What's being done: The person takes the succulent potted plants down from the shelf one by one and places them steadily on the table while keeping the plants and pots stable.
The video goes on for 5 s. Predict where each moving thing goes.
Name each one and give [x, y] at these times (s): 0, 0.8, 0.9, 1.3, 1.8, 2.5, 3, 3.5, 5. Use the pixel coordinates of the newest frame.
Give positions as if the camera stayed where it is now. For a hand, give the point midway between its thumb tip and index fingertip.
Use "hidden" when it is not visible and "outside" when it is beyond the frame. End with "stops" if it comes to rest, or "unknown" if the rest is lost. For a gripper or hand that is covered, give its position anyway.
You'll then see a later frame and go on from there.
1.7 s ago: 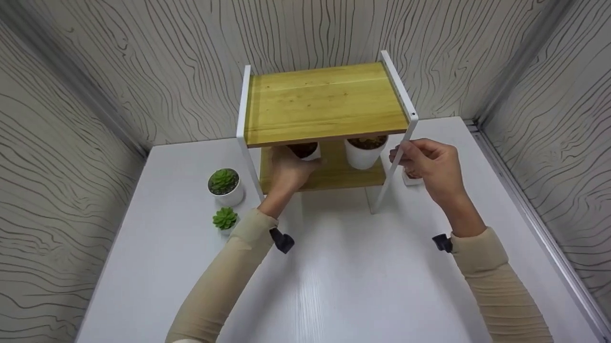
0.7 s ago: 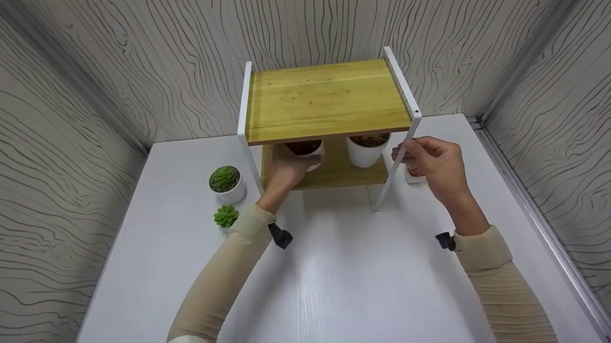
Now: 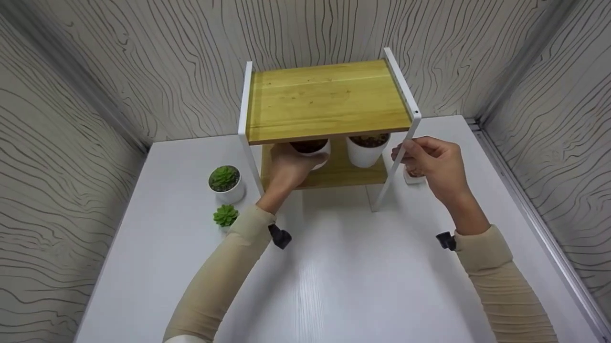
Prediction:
orange-brown succulent in round white pot: [311, 152] [324, 160] [326, 163] [329, 176] [326, 195] [323, 206] [320, 214] [307, 226] [251, 239]
left hand: [319, 150] [332, 164] [334, 168] [337, 185] [337, 203] [333, 214] [331, 223] [317, 233] [258, 246]

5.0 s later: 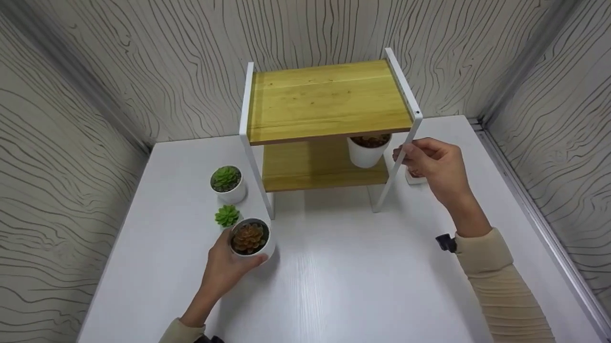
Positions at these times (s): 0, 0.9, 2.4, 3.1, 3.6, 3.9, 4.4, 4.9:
orange-brown succulent in round white pot: [252, 239] [216, 214] [189, 198] [187, 202] [191, 204] [193, 205] stops
left hand: [259, 246] [224, 223] [196, 208] [194, 211] [197, 214] stops

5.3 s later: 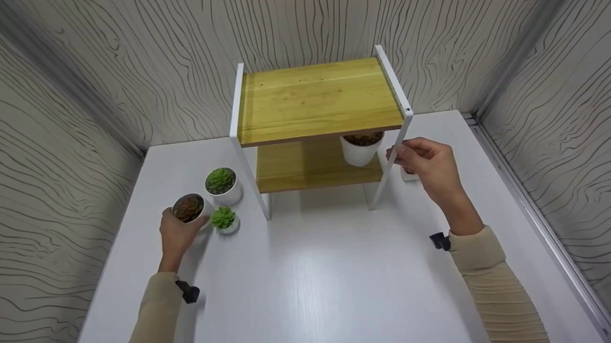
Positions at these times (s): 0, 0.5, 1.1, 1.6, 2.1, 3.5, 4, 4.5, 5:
left hand: [197, 220] [196, 221] [184, 221] [181, 225] [199, 215] [250, 174] [253, 172] stops
right hand: [402, 158] [401, 158] [403, 158] [411, 159] [409, 168] [369, 176] [363, 173] [363, 162] [371, 151]

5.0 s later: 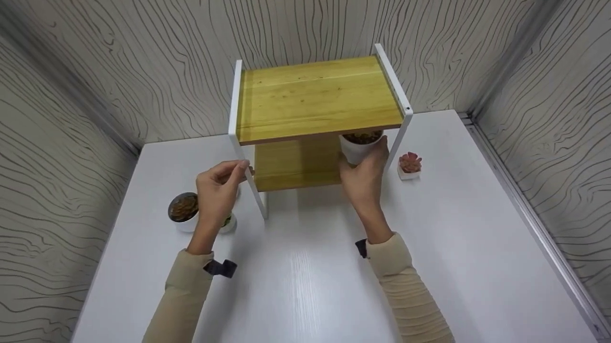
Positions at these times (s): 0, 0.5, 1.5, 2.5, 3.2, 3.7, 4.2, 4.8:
yellow-green succulent in tall white pot: [361, 146] [361, 144] [357, 144] [347, 148] [340, 155] [341, 163] [345, 172] [346, 185]
right hand: [369, 150] [371, 139] [364, 136] [354, 141] [347, 153] [347, 167] [354, 180] [353, 194]

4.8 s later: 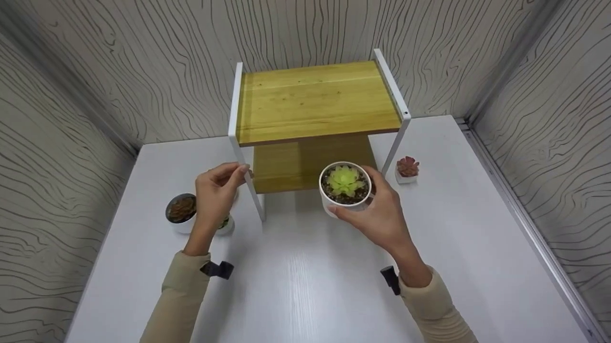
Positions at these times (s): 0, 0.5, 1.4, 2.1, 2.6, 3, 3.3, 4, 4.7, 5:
yellow-green succulent in tall white pot: [345, 188] [346, 197] [361, 209] [385, 208] [399, 206] [411, 201] [414, 199] stops
right hand: [351, 197] [353, 209] [368, 219] [393, 218] [406, 216] [417, 211] [421, 208] [422, 206] stops

